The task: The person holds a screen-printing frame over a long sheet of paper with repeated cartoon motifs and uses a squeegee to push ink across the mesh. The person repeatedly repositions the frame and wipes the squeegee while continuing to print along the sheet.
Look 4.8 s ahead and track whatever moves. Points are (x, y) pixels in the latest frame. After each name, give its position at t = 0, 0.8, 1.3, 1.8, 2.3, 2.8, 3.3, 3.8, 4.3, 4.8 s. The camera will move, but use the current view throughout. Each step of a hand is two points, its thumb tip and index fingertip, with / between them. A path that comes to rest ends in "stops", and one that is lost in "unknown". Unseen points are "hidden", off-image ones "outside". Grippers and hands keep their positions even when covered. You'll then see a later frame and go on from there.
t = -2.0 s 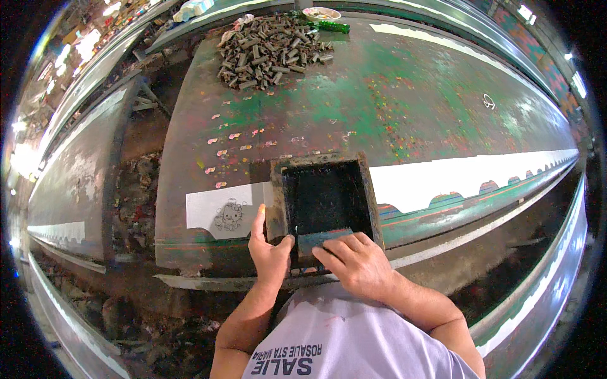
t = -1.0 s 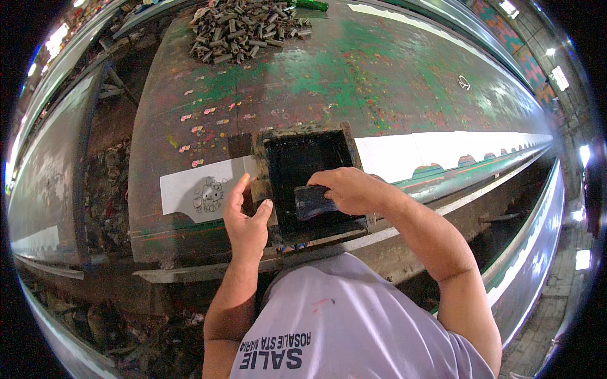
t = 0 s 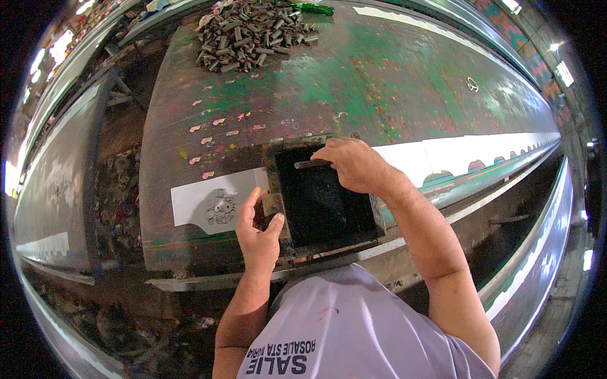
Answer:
wooden screen-printing frame: (321, 197) (321, 196) (356, 185) (408, 175) (404, 175) (408, 178) (403, 175) (400, 176) (442, 168) (457, 164)
blue-gray squeegee: (316, 164) (326, 235) (367, 229) (419, 211) (417, 209) (405, 150) (411, 183) (420, 210) (454, 200) (467, 192)
left hand: (281, 216)/(260, 188) (288, 222)/(258, 193) (318, 221)/(290, 189) (378, 204)/(369, 179) (381, 200)/(364, 177) (381, 197)/(358, 171) (378, 199)/(354, 172) (378, 202)/(350, 173) (419, 193)/(404, 164) (436, 186)/(425, 160)
right hand: (335, 165)/(317, 159) (341, 256)/(326, 238) (395, 234)/(398, 217) (442, 216)/(441, 203) (424, 226)/(416, 212) (415, 152)/(402, 145) (423, 189)/(409, 180) (430, 224)/(426, 207) (466, 205)/(466, 192) (482, 197)/(480, 186)

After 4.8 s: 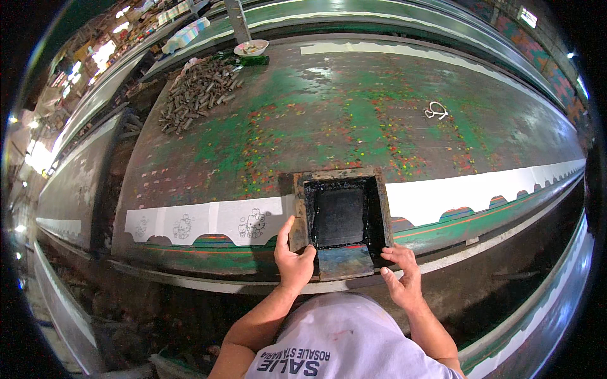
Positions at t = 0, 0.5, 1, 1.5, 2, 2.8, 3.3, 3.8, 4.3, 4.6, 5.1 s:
wooden screen-printing frame: (342, 224) (342, 223) (343, 225) (342, 223) (341, 221) (418, 210) stops
blue-gray squeegee: (344, 262) (343, 259) (339, 190) (340, 254) (345, 260) (424, 246) (433, 242) (433, 234) (421, 184) (427, 220) (430, 243)
left hand: (308, 246)/(291, 217) (308, 241)/(286, 214) (306, 237)/(291, 209) (310, 230)/(298, 196) (313, 250)/(284, 220) (389, 237)/(368, 210) (396, 236)/(375, 211) (394, 230)/(375, 209) (393, 229)/(376, 205) (394, 229)/(377, 205) (398, 232)/(378, 208)
right hand: (380, 270)/(383, 255) (352, 271)/(345, 257) (356, 195)/(342, 185) (355, 268)/(342, 253) (381, 257)/(389, 239) (449, 247)/(453, 230) (456, 247)/(456, 233) (443, 236)/(432, 228) (434, 188)/(422, 180) (439, 228)/(427, 217) (436, 261)/(433, 244)

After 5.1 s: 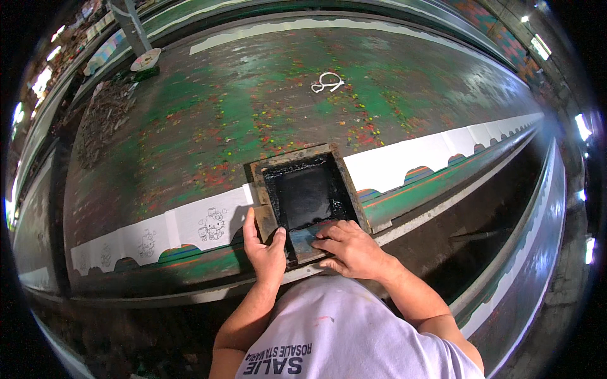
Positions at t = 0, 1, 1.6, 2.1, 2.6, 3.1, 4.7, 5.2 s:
wooden screen-printing frame: (307, 203) (381, 177) (384, 177) (383, 178) (381, 178) (380, 177) (431, 162) (429, 161)
blue-gray squeegee: (314, 242) (394, 210) (398, 206) (382, 155) (391, 189) (400, 207) (437, 166) (430, 146)
left hand: (281, 231)/(254, 209) (356, 210)/(330, 187) (361, 205)/(335, 181) (356, 199)/(337, 181) (358, 200)/(337, 182) (360, 204)/(336, 182) (415, 179)/(397, 163) (413, 178)/(398, 161)
right hand: (327, 260)/(319, 242) (420, 209)/(419, 198) (408, 221)/(401, 210) (395, 159)/(382, 154) (406, 195)/(391, 188) (415, 211)/(413, 195) (443, 168)/(436, 164) (438, 149)/(429, 145)

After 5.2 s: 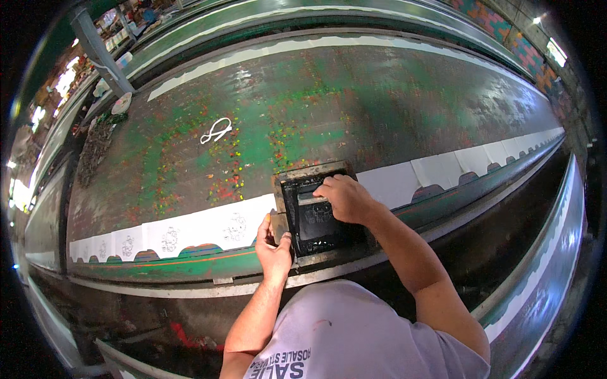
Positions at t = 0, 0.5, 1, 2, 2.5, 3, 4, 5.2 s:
wooden screen-printing frame: (321, 215) (322, 217) (326, 209) (390, 195) (388, 195) (388, 197) (403, 191) (448, 177)
blue-gray squeegee: (318, 197) (324, 246) (334, 249) (404, 226) (399, 208) (388, 177) (417, 223) (458, 202)
left hand: (287, 235)/(269, 214) (289, 236)/(269, 215) (297, 241)/(270, 214) (371, 220)/(345, 198) (371, 221)/(344, 199) (371, 222)/(344, 199) (384, 220)/(360, 194) (437, 194)/(420, 172)
right hand: (335, 200)/(318, 195) (339, 257)/(325, 244) (368, 244)/(370, 229) (412, 243)/(409, 227) (412, 207)/(403, 204) (403, 180)/(388, 173) (441, 219)/(442, 206) (468, 214)/(466, 202)

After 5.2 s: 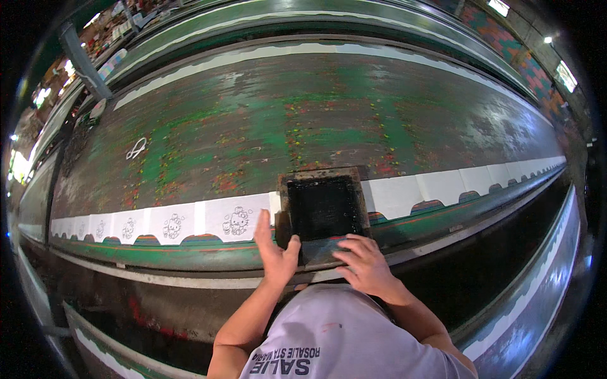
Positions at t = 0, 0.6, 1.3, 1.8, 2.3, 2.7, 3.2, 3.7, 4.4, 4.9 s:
wooden screen-printing frame: (325, 216) (321, 215) (324, 217) (323, 217) (326, 213) (381, 205) (397, 204) stops
blue-gray squeegee: (325, 251) (326, 237) (320, 202) (322, 253) (326, 253) (382, 241) (400, 237) (396, 214) (396, 220) (399, 236)
left hand: (293, 237)/(263, 209) outside (285, 244)/(273, 224) (291, 242)/(273, 220) (293, 245)/(269, 217) (352, 235)/(332, 207) (369, 232)/(349, 206) (368, 223)/(348, 205) (366, 224)/(349, 203) (364, 228)/(344, 203)
right hand: (342, 269)/(338, 254) (338, 238)/(328, 233) (336, 207)/(322, 200) (335, 264)/(322, 253) (359, 256)/(363, 242) (409, 246)/(411, 233) (412, 252)/(413, 238) (409, 212)/(400, 207) (413, 226)/(401, 218) (419, 239)/(419, 227)

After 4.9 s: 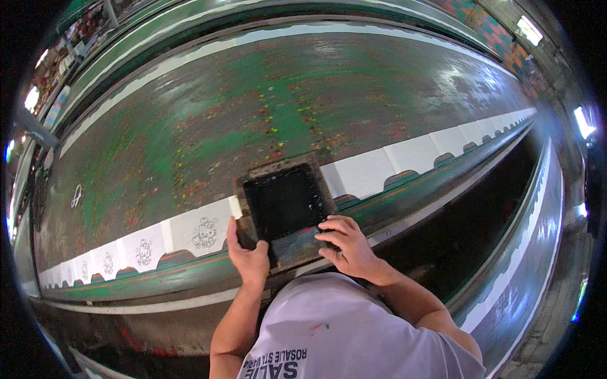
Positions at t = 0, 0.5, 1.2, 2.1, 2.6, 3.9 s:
wooden screen-printing frame: (286, 210) (342, 187) (366, 183) (365, 185) (363, 184) (419, 163)
blue-gray squeegee: (297, 247) (354, 223) (379, 213) (358, 159) (374, 211) (428, 189)
left hand: (259, 241)/(232, 219) (316, 222)/(288, 198) (343, 211)/(318, 189) (339, 207)/(318, 190) (338, 208)/(316, 191) (400, 186)/(381, 167)
right hand: (322, 250)/(318, 236) (386, 220)/(384, 209) (391, 231)/(387, 218) (372, 161)/(360, 155) (386, 216)/(374, 209) (448, 186)/(447, 175)

